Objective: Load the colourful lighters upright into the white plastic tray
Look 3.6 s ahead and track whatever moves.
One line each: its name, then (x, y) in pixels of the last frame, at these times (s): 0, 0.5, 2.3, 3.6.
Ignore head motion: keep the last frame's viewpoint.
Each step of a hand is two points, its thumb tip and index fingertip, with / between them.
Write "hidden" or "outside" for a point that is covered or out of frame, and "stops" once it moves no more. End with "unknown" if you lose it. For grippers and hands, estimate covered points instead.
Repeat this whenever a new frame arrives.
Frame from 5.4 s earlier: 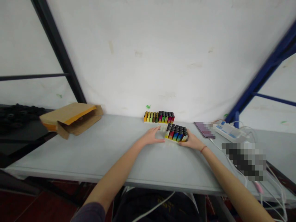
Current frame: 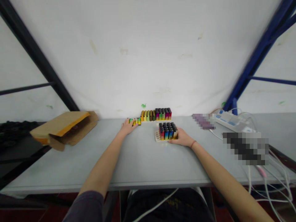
bunch of pink-yellow lighters: (162, 131) (162, 131) (159, 129) (145, 124)
left hand: (136, 124)/(134, 120) (139, 123)/(136, 118) (164, 137)/(163, 122) (148, 123)/(148, 125)

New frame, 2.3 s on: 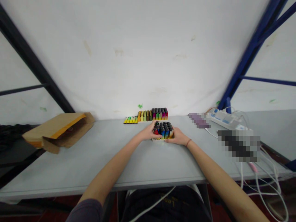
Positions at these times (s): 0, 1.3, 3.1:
bunch of pink-yellow lighters: (156, 129) (142, 125) (132, 129)
left hand: (161, 137)/(160, 122) (145, 124)/(145, 126) (139, 132)/(138, 130)

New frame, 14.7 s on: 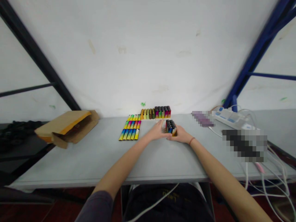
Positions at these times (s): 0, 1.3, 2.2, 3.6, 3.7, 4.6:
bunch of blue and red lighters: (169, 127) (166, 125) (133, 115) (132, 117) (132, 116) (136, 117)
left hand: (171, 135)/(166, 120) (170, 129)/(167, 122) (136, 119)/(133, 118) (138, 114)/(133, 113) (137, 114)/(133, 113) (119, 117)/(119, 116)

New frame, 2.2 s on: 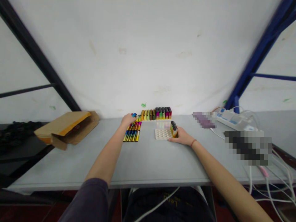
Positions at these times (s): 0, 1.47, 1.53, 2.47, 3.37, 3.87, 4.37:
left hand: (136, 120)/(134, 119) (138, 115)/(134, 114) (138, 115)/(134, 114) (120, 118)/(120, 116) (121, 122)/(122, 122) (132, 125)/(131, 122) (147, 125)/(145, 118)
right hand: (168, 140)/(168, 129) (168, 139)/(168, 129) (168, 139)/(168, 129) (169, 141)/(170, 131) (169, 142)/(170, 135) (171, 144)/(171, 134) (169, 142)/(170, 131)

